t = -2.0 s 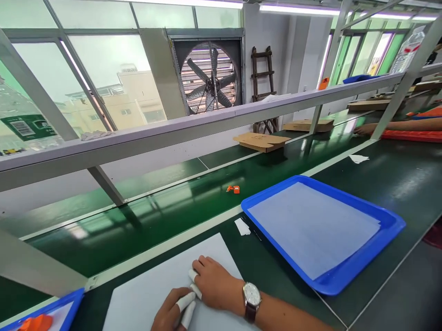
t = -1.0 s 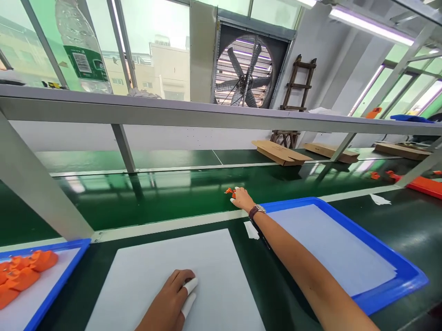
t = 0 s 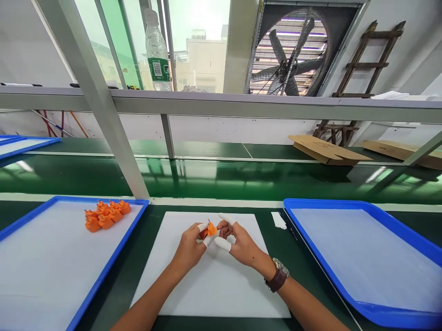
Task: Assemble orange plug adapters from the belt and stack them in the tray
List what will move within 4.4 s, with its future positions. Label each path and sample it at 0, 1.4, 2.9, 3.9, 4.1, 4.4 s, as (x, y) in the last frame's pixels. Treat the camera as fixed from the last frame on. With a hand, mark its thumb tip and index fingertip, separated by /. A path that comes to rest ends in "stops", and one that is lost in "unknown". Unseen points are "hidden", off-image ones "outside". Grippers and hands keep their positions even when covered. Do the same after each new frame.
orange plug adapter: (210, 230) (225, 231) (222, 233) (120, 202) (66, 210) hidden
left hand: (210, 235)/(214, 227) (213, 243)/(220, 230) (216, 243)/(218, 230) (122, 207)/(111, 201) (75, 211)/(66, 207) unknown
right hand: (217, 241)/(217, 217) (227, 240)/(221, 234) (230, 229)/(227, 235) (237, 246)/(228, 244) stops

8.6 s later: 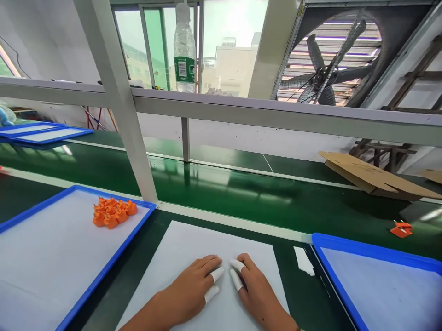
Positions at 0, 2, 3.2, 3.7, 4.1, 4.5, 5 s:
orange plug adapter: (401, 229) (401, 229) (401, 229) (401, 229) (401, 229) (401, 229) (302, 206)

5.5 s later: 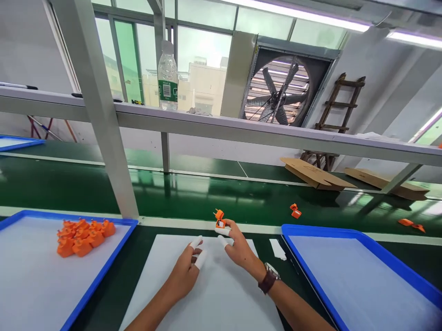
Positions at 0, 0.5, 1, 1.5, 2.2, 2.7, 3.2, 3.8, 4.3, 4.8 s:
orange plug adapter: (220, 219) (226, 296) (240, 251) (243, 241) (236, 239) (232, 238) (239, 239) (229, 239) (242, 239) (244, 236)
left hand: (203, 253)/(206, 242) (205, 276)/(214, 267) (210, 274)/(218, 261) (213, 277)/(217, 262) (211, 279)/(219, 266) (211, 276)/(223, 267) (209, 279)/(221, 276) (211, 276)/(223, 271) (211, 280)/(221, 266) (214, 278)/(226, 265)
right hand: (224, 239)/(216, 230) (221, 276)/(218, 251) (222, 278)/(218, 269) (224, 275)/(221, 269) stops

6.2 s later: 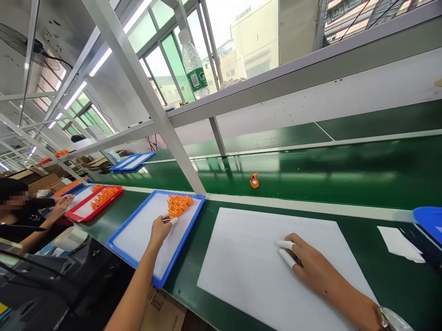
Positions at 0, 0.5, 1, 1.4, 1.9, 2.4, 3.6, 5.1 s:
orange plug adapter: (254, 181) (254, 181) (243, 176) (298, 202) (283, 238) (277, 234) (277, 231) (201, 198)
left hand: (178, 217)/(173, 214) (191, 211)/(187, 201) (241, 180)/(237, 177) (274, 213)/(268, 200) (270, 242)/(273, 233) (272, 241)/(272, 235) (273, 245)/(279, 238) (203, 206)/(198, 198)
right hand: (297, 259)/(288, 258) (294, 254)/(284, 255) (291, 251)/(286, 255) (294, 231)/(290, 225) (282, 250)/(278, 237) (282, 249)/(278, 240) (284, 247)/(278, 240) (298, 255)/(291, 256)

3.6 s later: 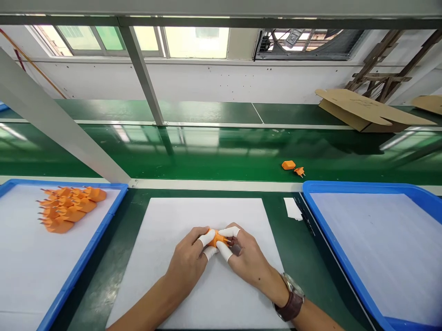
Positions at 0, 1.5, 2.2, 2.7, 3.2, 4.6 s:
orange plug adapter: (293, 167) (293, 167) (293, 167) (293, 167) (257, 169) (202, 250)
left hand: (210, 242)/(216, 235) (100, 221)/(92, 206) outside (168, 180)/(167, 167) (228, 168)/(227, 156) (204, 240)/(207, 231)
right hand: (221, 244)/(216, 238) (232, 242)/(226, 245) (231, 242)/(227, 245) (234, 241)/(227, 243) (227, 239)/(224, 236) (221, 249)/(212, 237)

